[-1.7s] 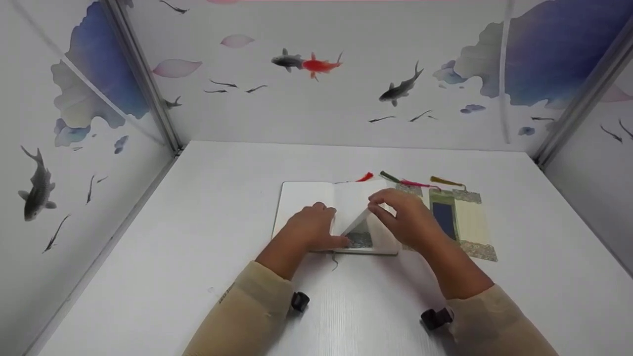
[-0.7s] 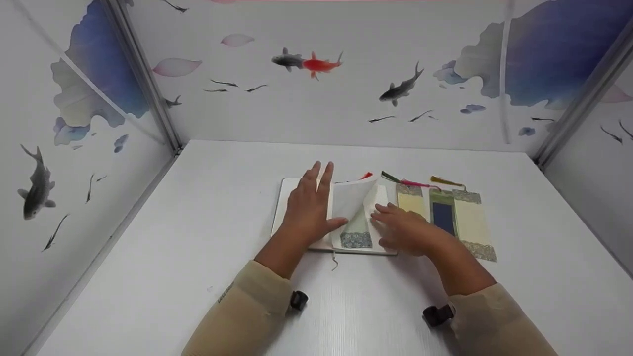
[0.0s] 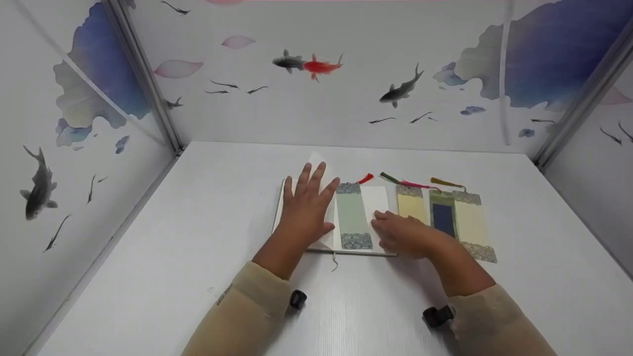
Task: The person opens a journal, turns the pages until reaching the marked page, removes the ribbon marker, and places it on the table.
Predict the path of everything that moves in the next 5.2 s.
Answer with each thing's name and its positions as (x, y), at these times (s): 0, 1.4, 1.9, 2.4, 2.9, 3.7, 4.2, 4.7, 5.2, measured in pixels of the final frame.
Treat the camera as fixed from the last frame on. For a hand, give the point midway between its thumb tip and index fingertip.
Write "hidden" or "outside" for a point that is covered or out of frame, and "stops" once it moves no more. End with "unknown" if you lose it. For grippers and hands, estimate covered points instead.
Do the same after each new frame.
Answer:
pale green bookmark with red tassel: (352, 216) (352, 214) (352, 215) (375, 217) (377, 219) (382, 215) (418, 200) (481, 204) (491, 215)
right hand: (378, 234) (359, 218) (339, 218) (361, 220) (367, 218) (398, 203) (436, 188) (503, 195) unknown

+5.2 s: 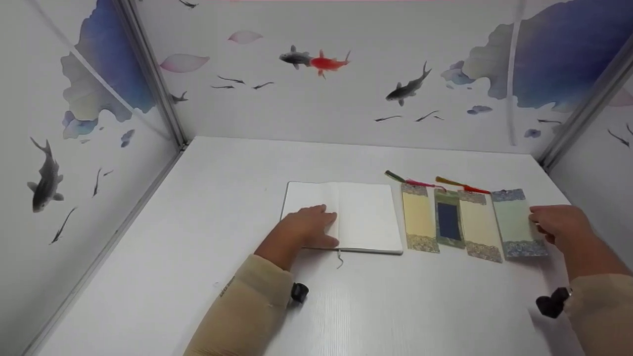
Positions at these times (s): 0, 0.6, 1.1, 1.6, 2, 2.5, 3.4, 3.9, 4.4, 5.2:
gray-covered journal with blank pages: (339, 217) (339, 217) (340, 217) (340, 217) (339, 216) (339, 216) (339, 215) (340, 212) (360, 213) hidden
pale green bookmark with red tassel: (500, 215) (511, 228) (518, 228) stops

